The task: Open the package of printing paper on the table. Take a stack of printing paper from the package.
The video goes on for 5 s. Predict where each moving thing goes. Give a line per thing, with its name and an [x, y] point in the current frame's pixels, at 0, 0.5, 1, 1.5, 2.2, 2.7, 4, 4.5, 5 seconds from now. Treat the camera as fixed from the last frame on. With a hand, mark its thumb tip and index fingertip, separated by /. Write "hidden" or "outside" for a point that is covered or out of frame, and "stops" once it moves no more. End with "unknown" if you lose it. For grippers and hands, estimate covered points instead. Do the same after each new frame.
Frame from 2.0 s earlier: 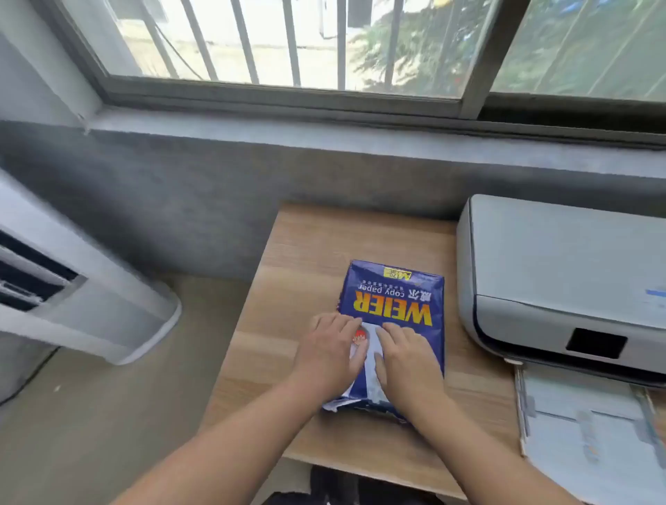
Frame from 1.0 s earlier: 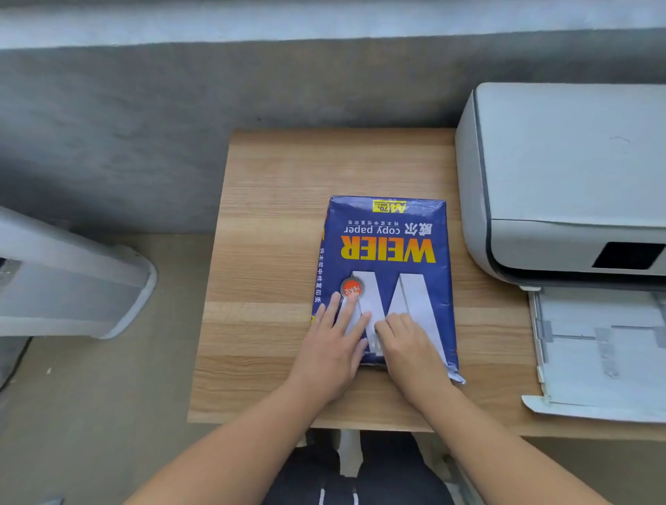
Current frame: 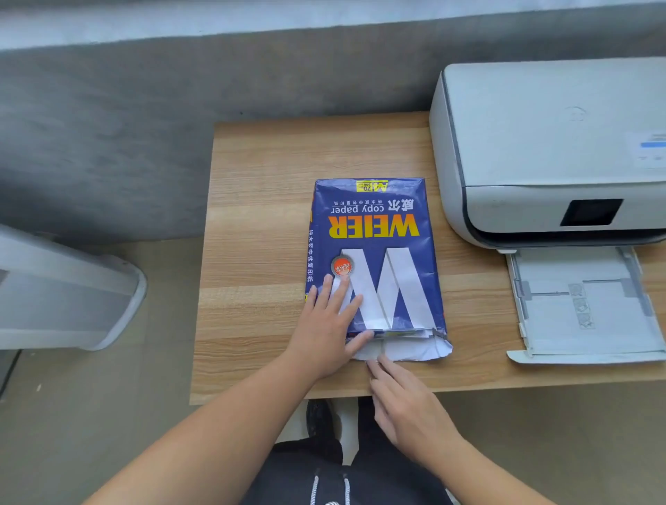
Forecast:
blue copy paper package: [375, 260] [374, 261] [373, 259] [375, 258] [376, 259] [375, 263] [361, 233] [376, 240] [376, 239]
stack of white paper: hidden [397, 328] [397, 328] [398, 329] [400, 330] [398, 337] [394, 306] [404, 321] [404, 326]
left hand: [370, 331]/[359, 293] [361, 320]/[352, 317] [364, 321]/[353, 314] [365, 321]/[354, 317] [365, 322]/[353, 317] [361, 327]/[359, 301] [365, 299]/[362, 266] [366, 307]/[353, 266] [363, 306]/[351, 264]
right hand: [380, 399]/[373, 385] [390, 378]/[381, 364] [408, 333]/[425, 329] [411, 329]/[428, 323] [417, 329]/[432, 322] [414, 332]/[414, 332] [415, 292]/[413, 282] [435, 312]/[433, 301] [423, 329]/[421, 329]

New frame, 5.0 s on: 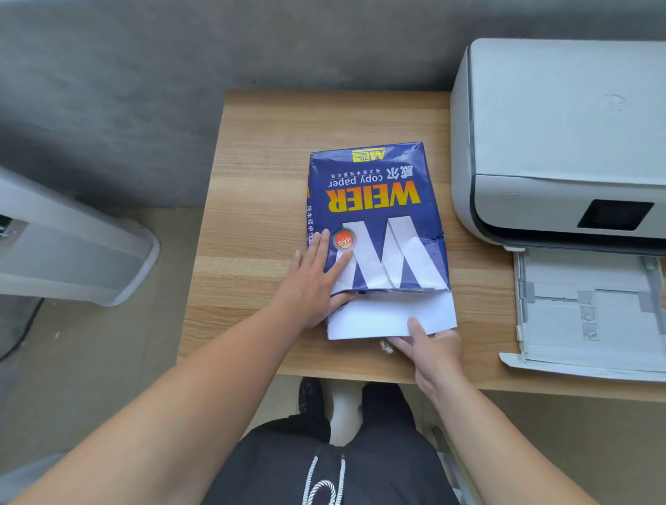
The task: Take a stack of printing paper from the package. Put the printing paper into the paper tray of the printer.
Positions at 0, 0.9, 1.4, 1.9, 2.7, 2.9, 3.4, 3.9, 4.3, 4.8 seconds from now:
stack of white paper: [391, 314] [385, 361] [393, 392] [481, 481] [640, 383] [630, 374] [618, 356] [608, 363] [607, 350] [599, 308]
left hand: [353, 290]/[346, 246] [336, 337]/[319, 304] [330, 370]/[330, 373] [427, 459]/[432, 394] [595, 374]/[589, 332] [592, 373]/[579, 330] [567, 354]/[553, 326] [553, 356]/[543, 342] [552, 341]/[541, 306] [574, 340]/[545, 306]
right hand: [412, 320]/[410, 319] [431, 332]/[441, 301] [447, 380]/[454, 345] [552, 503]/[571, 472] outside outside outside outside outside outside

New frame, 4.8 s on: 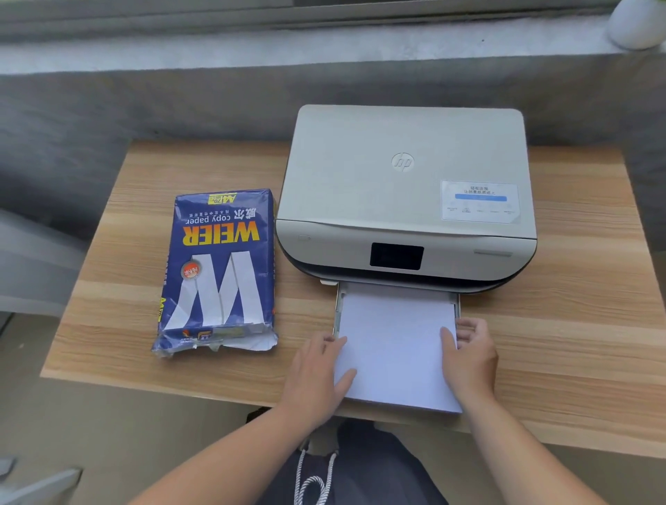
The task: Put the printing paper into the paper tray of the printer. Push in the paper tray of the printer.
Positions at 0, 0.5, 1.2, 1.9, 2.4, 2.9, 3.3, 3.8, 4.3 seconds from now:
stack of white paper: [399, 338] [392, 332] [397, 327] [399, 319] [406, 311] stops
left hand: [354, 367]/[344, 335] [359, 384]/[356, 322] [355, 380]/[367, 333] [350, 390]/[340, 340] [355, 350]/[338, 311] [343, 334]/[336, 318] [341, 336]/[339, 321] [347, 327]/[342, 312] [365, 349]/[341, 311]
right hand: [448, 329]/[456, 323] [410, 403]/[422, 339] [417, 393]/[391, 356] [413, 388]/[429, 333] [434, 361]/[465, 332] [441, 352]/[457, 329] [441, 354]/[456, 328] [439, 354]/[454, 326] [417, 370]/[453, 321]

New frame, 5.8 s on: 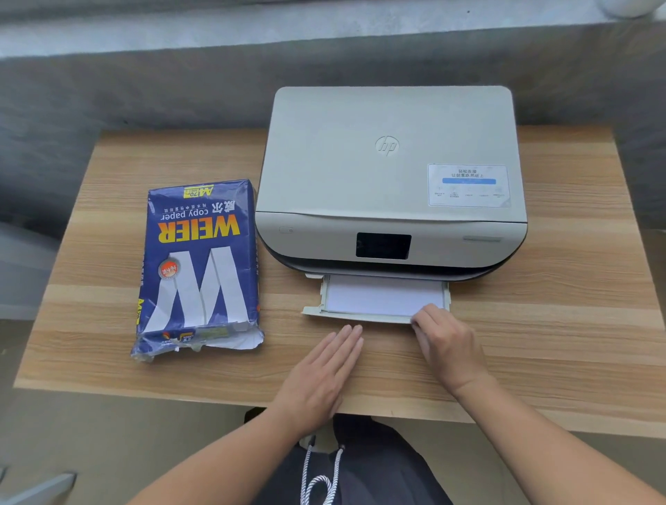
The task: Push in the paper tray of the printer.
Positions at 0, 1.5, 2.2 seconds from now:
printer paper tray: [381, 303] [379, 278] hidden
left hand: [338, 387]/[356, 335] [353, 327]/[358, 286] [281, 371]/[287, 330]
right hand: [425, 327]/[424, 331] [395, 321]/[403, 287] [382, 366]/[366, 326]

